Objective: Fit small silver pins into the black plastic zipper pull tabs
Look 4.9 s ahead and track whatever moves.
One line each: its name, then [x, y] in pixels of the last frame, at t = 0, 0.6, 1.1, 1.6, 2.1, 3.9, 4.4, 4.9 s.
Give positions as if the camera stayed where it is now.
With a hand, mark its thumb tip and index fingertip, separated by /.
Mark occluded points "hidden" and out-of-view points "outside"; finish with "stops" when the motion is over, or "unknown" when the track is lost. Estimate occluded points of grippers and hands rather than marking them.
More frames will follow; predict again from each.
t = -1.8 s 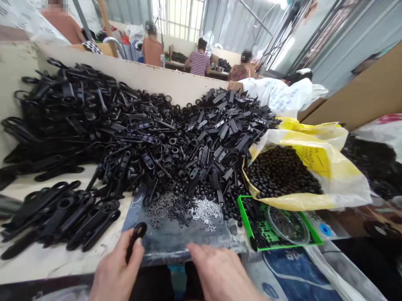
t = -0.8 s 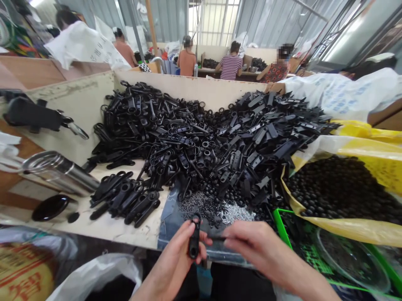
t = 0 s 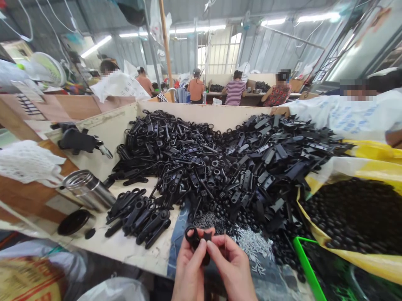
black plastic pull tab with ring end: [197, 245] [204, 255] [206, 257] [205, 268] [202, 266] [164, 239] stops
flat black plastic cover plate: [207, 239] [207, 262] [208, 265] [205, 276] [198, 273] hidden hidden hidden
right hand: [208, 241]/[208, 246] [209, 253]/[209, 258] [208, 252]/[210, 263] [208, 253]/[211, 261] [200, 257]/[202, 264] [219, 245]/[213, 253] [205, 209]/[196, 204] [218, 197]/[214, 195]

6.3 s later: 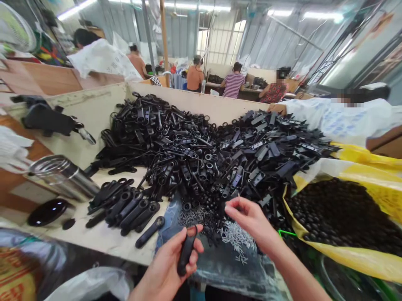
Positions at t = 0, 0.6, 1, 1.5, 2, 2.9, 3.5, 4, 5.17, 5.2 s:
black plastic pull tab with ring end: [187, 250] [194, 269] [194, 275] [197, 282] [187, 283] [183, 299] [177, 245] [191, 236] [184, 266] [184, 267]
small round black plastic insert: [224, 207] [205, 250] [203, 259] [198, 266] [193, 272] [190, 273] hidden hidden hidden hidden
left hand: [189, 229]/[200, 229] [194, 258]/[201, 246] [195, 273]/[202, 257] [209, 273]/[216, 273] [201, 297]/[200, 266] [201, 292]/[202, 285] [183, 244]/[182, 247] [190, 234]/[194, 235] [202, 251]/[196, 265] [202, 251]/[196, 265]
right hand: [223, 207]/[225, 211] [211, 258]/[203, 245] [214, 265]/[201, 253] [213, 292]/[199, 264] [199, 265]/[196, 245] [194, 273]/[187, 263] [215, 253]/[209, 253] [224, 245]/[217, 249] [201, 253]/[199, 261] [202, 254]/[199, 261]

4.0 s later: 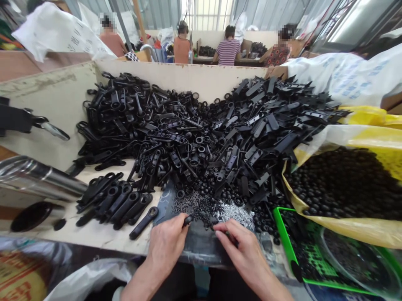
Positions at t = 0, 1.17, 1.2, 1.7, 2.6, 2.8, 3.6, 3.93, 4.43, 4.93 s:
black plastic pull tab with ring end: [186, 223] [175, 257] [175, 258] [184, 261] [187, 253] [187, 252] [186, 248] [180, 248] [182, 250] [182, 251]
small silver pin: hidden [192, 242] [192, 242] [201, 246] [190, 248] [190, 249] [189, 243] [183, 243] [187, 247] [191, 249]
left hand: [185, 222]/[190, 221] [192, 241]/[189, 253] [192, 242]/[189, 253] [200, 242]/[193, 255] [194, 262]/[196, 250] [194, 263]/[196, 253] [193, 254]/[195, 249] [189, 244]/[191, 248] [189, 245]/[192, 248] [190, 245]/[191, 252]
right hand: [219, 230]/[213, 234] [193, 242]/[192, 249] [194, 243]/[192, 249] [205, 248]/[200, 247] [195, 249]/[191, 253] [194, 248]/[193, 253] [196, 251]/[188, 248] [198, 257]/[186, 245] [202, 252]/[190, 252] [206, 255]/[191, 252]

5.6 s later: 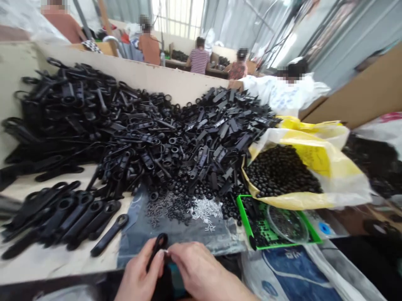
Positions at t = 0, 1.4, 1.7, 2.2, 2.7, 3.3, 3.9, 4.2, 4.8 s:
black plastic pull tab with ring end: hidden [145, 241] [150, 246] [151, 244] [153, 243] [155, 242] [165, 256] [159, 256] [162, 249]
flat black plastic cover plate: hidden [166, 250] [157, 250] [154, 247] [156, 249] [157, 246] [162, 263] [152, 264] [157, 256]
right hand: [180, 261]/[170, 266] [174, 257]/[164, 245] [170, 263]/[159, 255] [167, 267]/[155, 260] [169, 268]/[159, 258] [170, 266]/[160, 255] [160, 260]/[165, 255] [158, 252]/[168, 256] [163, 245]/[168, 245]

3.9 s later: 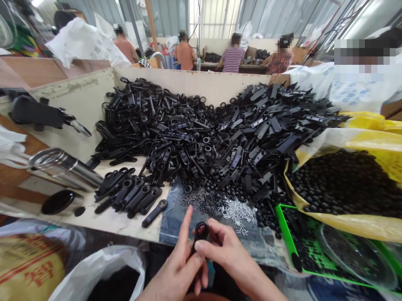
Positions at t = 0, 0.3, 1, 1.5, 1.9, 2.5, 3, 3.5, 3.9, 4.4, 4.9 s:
black plastic pull tab with ring end: [199, 241] [194, 238] [197, 233] [164, 213] [155, 204] hidden hidden hidden hidden hidden hidden
black plastic pull tab with ring end: hidden hidden hidden hidden hidden hidden hidden [188, 186] [194, 228] [192, 239] [194, 248]
flat black plastic cover plate: [197, 246] [189, 243] [193, 238] hidden hidden hidden hidden hidden hidden hidden hidden
small round black plastic insert: hidden hidden hidden hidden hidden hidden [210, 198] [217, 208] [205, 223] [200, 233] [200, 243]
left hand: [202, 244]/[189, 212] [200, 241]/[199, 223] [200, 237]/[191, 205] [167, 216]/[162, 200] [156, 210]/[160, 194] [148, 207]/[150, 190] [179, 179]/[189, 176] [193, 187]/[191, 184] [204, 230]/[204, 225] [203, 247]/[205, 236] [202, 255]/[208, 241]
right hand: [196, 241]/[199, 240] [195, 234]/[202, 241] [199, 230]/[202, 232] [205, 225]/[200, 212] [193, 219]/[189, 220] [187, 192]/[189, 188] [209, 201]/[209, 196] [218, 213]/[215, 204] [207, 227]/[204, 215] [205, 238]/[198, 228] [208, 247]/[196, 239]

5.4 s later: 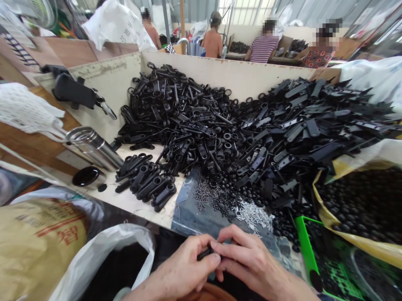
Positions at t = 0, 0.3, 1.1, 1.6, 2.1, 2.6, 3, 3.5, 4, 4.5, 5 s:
black plastic pull tab with ring end: [205, 253] [202, 244] [205, 249] [200, 237] [199, 239] [196, 249] [190, 222] [191, 208] [191, 208] [200, 212] [186, 217]
small round black plastic insert: [212, 240] [210, 240] [211, 231] [206, 229] [205, 230] [203, 234] hidden hidden hidden hidden hidden
small silver pin: hidden hidden hidden hidden hidden hidden hidden hidden [210, 209] [217, 214] [230, 212]
left hand: [221, 255]/[222, 258] [214, 248]/[218, 244] [216, 242]/[217, 243] [214, 240]/[205, 233] [209, 240]/[196, 226] [210, 242]/[200, 229] [200, 225]/[198, 226] [191, 208]/[192, 209] [189, 207]/[191, 210] [201, 213]/[202, 218] [203, 212]/[199, 218]
right hand: [220, 259]/[207, 250] [219, 242]/[212, 230] [218, 229]/[209, 223] [213, 224]/[204, 221] [208, 230]/[201, 222] [208, 234]/[202, 234] [222, 225]/[216, 218] [221, 215]/[215, 219] [213, 215]/[210, 221] [221, 216]/[218, 222] [234, 212]/[228, 214]

